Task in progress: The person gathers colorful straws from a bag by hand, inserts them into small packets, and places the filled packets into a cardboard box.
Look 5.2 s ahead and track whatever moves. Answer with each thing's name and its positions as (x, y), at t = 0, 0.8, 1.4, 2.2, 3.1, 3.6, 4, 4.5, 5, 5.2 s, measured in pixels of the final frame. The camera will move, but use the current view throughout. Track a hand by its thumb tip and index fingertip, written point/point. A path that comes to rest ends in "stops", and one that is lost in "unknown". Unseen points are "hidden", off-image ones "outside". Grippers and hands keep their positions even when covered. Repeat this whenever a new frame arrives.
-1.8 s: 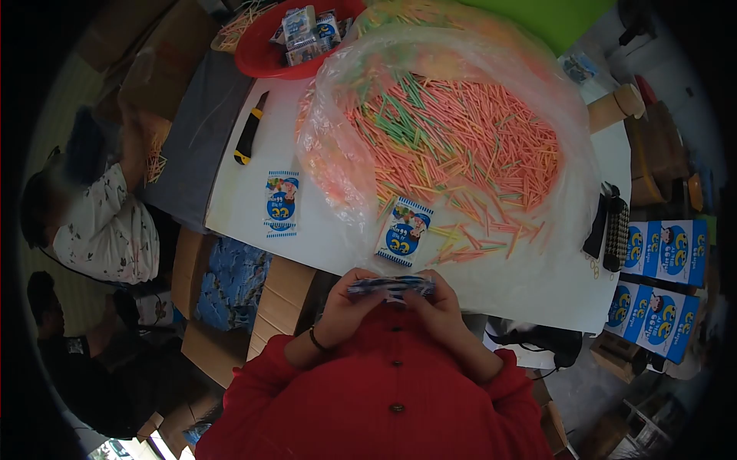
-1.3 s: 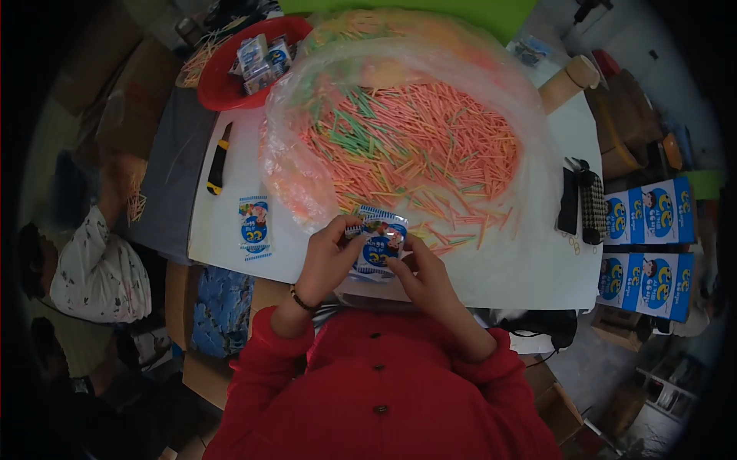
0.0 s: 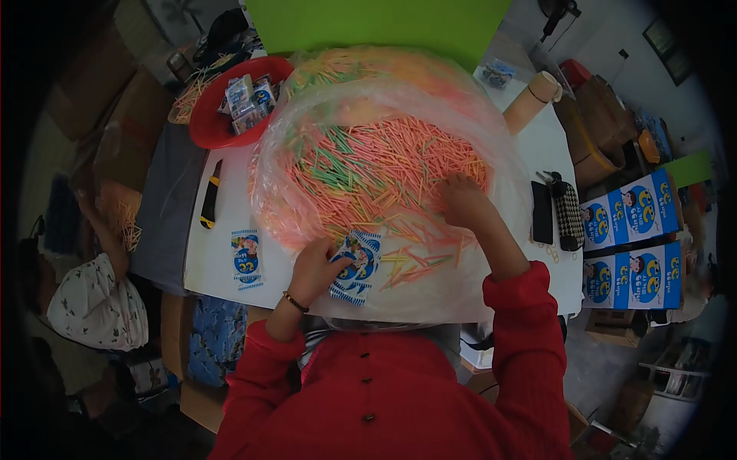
blue printed packet: hidden (338, 247) (329, 233) (353, 234) (356, 216) (310, 237) (240, 246) (237, 240) stops
small bunch of colorful straws: hidden (457, 195) (423, 186) (424, 201) (375, 207) hidden hidden hidden hidden hidden
left hand: (348, 264)/(330, 257) (341, 247)/(340, 236) (324, 230)/(333, 225) (350, 234)/(357, 230) (356, 220)/(360, 198) (312, 219)/(315, 206) (239, 233)/(232, 218) (220, 173)/(220, 165) (354, 262)/(335, 252) (351, 260)/(335, 252)
right hand: (450, 208)/(442, 187) (449, 191)/(445, 192) (414, 202)/(419, 194) (436, 191)/(424, 189) (386, 208)/(395, 165) (413, 199)/(409, 184) (390, 202)/(392, 196) (357, 205)/(370, 189) (390, 199)/(389, 193) (386, 203)/(385, 200)

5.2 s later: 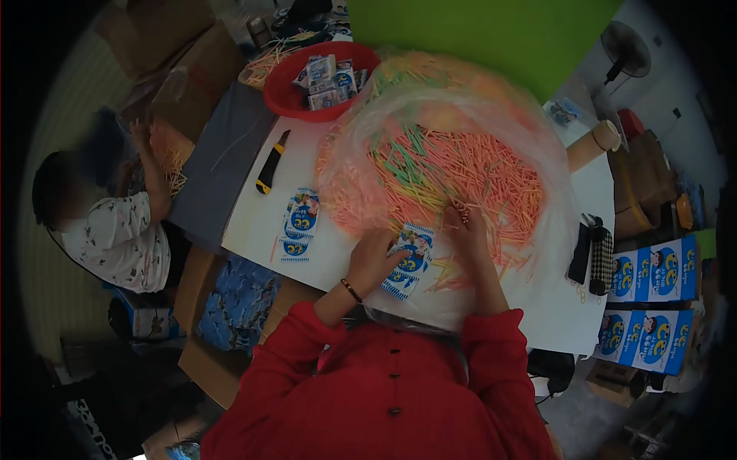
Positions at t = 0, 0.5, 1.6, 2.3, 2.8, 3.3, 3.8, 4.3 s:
blue printed packet: (412, 251) (402, 230) (421, 242) (424, 251) (311, 233) (304, 236) stops
small bunch of colorful straws: (463, 214) (493, 199) (446, 222) hidden hidden hidden hidden hidden
left hand: (405, 257)/(392, 245) (392, 233)/(388, 227) (415, 245)/(420, 239) (431, 254)/(436, 250) (314, 232)/(313, 216) (396, 256)/(384, 243) (401, 250)/(393, 239) (396, 238)/(402, 236)
right hand: (449, 210)/(448, 207) (487, 199)/(480, 197) (441, 226)/(432, 215) (437, 230)/(415, 230) (506, 218)/(493, 224) (424, 209)/(433, 194) (409, 193)/(410, 187) (436, 194)/(438, 188)

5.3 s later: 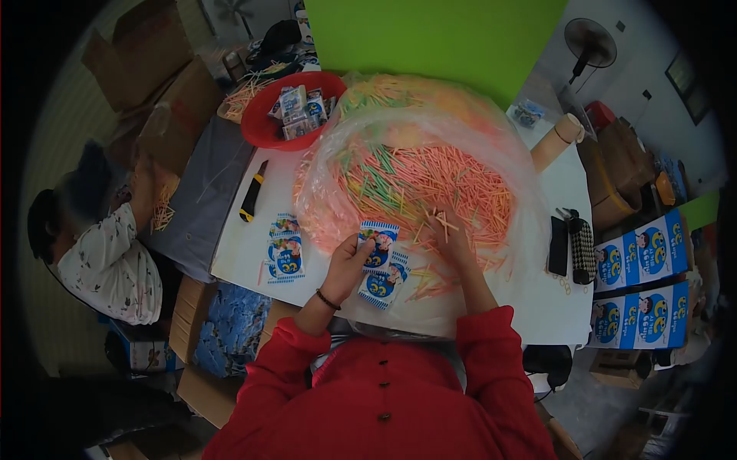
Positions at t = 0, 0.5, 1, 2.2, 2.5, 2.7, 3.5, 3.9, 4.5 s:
blue printed packet: (375, 245) (382, 239) (380, 240) (303, 248) (294, 244) stops
blue printed packet: hidden hidden hidden (381, 243) (381, 243) (382, 239) (370, 234) (368, 235) (374, 239)
small bunch of colorful straws: (441, 222) (469, 207) (474, 220) hidden hidden hidden hidden hidden hidden
small bunch of colorful straws: hidden hidden hidden hidden hidden hidden (471, 231) (495, 223) (481, 228)
left hand: (371, 240)/(380, 238) (366, 233)/(377, 232) (374, 238)/(381, 236) (307, 248)/(294, 233) (358, 244)/(345, 226) (377, 244)/(365, 237) (366, 235)/(371, 222) (364, 237)/(371, 227) (370, 240)/(376, 231)
right hand: (433, 217)/(431, 208) (464, 207)/(458, 206) (475, 217)/(468, 209) (469, 246)/(471, 224) (467, 228)/(467, 221) (449, 231)/(454, 219) (464, 235)/(466, 227) (488, 224)/(486, 223) (474, 229)/(475, 228)

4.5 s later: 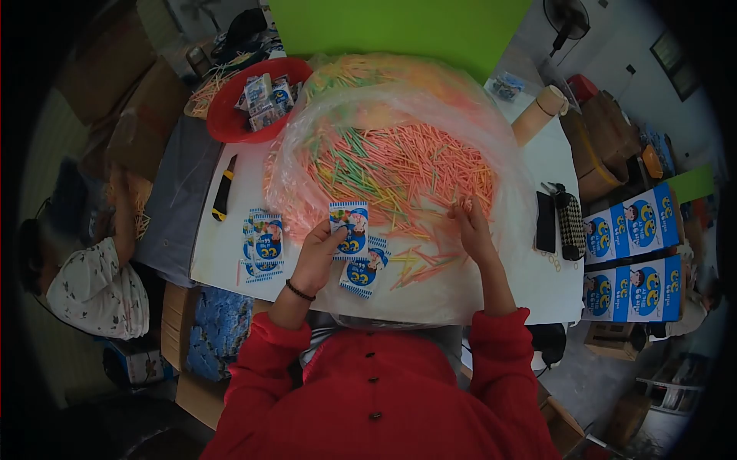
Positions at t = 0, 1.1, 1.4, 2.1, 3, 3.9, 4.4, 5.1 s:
blue printed packet: (349, 229) (373, 239) (371, 239) (273, 239) (277, 248) stops
blue printed packet: hidden hidden hidden hidden hidden hidden (346, 242) (363, 240)
small bunch of colorful straws: (463, 208) (395, 210) (380, 224) hidden hidden hidden hidden hidden
small bunch of colorful straws: hidden hidden hidden hidden hidden (462, 175) (463, 200) (459, 210)
left hand: (344, 231)/(350, 220) (368, 242)/(374, 231) (367, 246)/(375, 233) (272, 239)/(266, 225) (359, 262)/(341, 257) (357, 256)/(340, 257) (345, 244)/(345, 237) (359, 235)/(357, 221)
right hand: (455, 210)/(456, 208) (395, 208)/(384, 209) (372, 241)/(369, 214) (486, 221)/(484, 217) (442, 186)/(453, 162) (446, 176)/(445, 172) (465, 190)/(458, 193) (460, 197)/(452, 203)

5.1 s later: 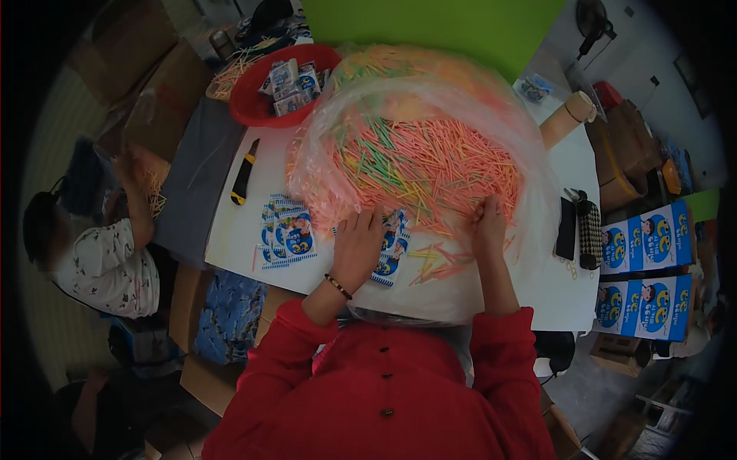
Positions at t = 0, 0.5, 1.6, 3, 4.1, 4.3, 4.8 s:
blue printed packet: (386, 232) (394, 237) (427, 260) (352, 240) (388, 273) (332, 245) (301, 231)
small bunch of colorful straws: (484, 209) (472, 222) (456, 242) hidden hidden hidden hidden
left hand: (383, 227)/(381, 212) (383, 230)/(396, 231) (413, 267)/(423, 262) (361, 252)/(356, 227) (400, 287)/(404, 261) (340, 258)/(328, 225) (377, 231)/(361, 208)
right hand: (485, 196)/(477, 201) (473, 222)/(468, 217) (464, 231)/(453, 238) (473, 218)/(463, 217) (417, 272)/(411, 265) (513, 231)/(503, 222) (451, 207)/(457, 188)

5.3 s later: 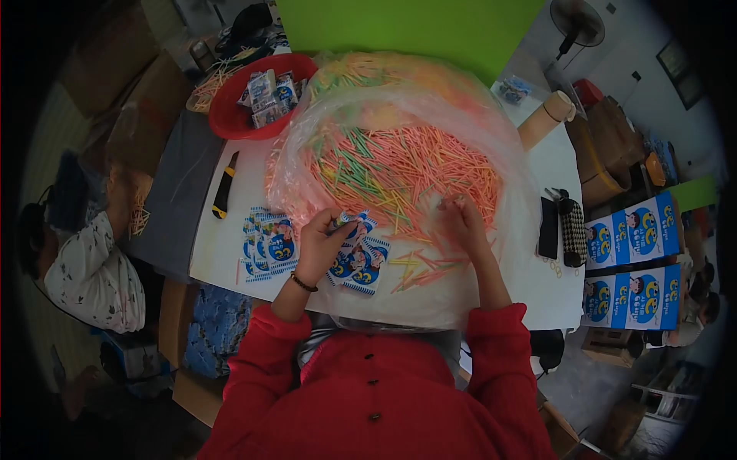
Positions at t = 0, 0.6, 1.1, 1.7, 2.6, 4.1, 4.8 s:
blue printed packet: hidden (360, 222) (381, 256) (382, 254) (373, 257) (273, 249) (273, 249)
blue printed packet: (352, 230) (358, 212) (362, 224) (362, 224) (362, 224) (362, 224) (382, 230)
small bunch of colorful straws: (450, 206) (460, 217) (433, 243) (411, 248) (444, 238) hidden hidden
left hand: (354, 229)/(349, 222) (362, 213)/(366, 207) (383, 265)/(388, 258) (381, 273)/(386, 263) (378, 268)/(384, 261) (340, 230)/(331, 213) (379, 233)/(368, 211)
right hand: (441, 215)/(441, 207) (468, 204)/(464, 201) (441, 233)/(425, 231) (417, 238)/(406, 242) (443, 232)/(438, 230) (463, 218)/(461, 215) (469, 184)/(471, 173)

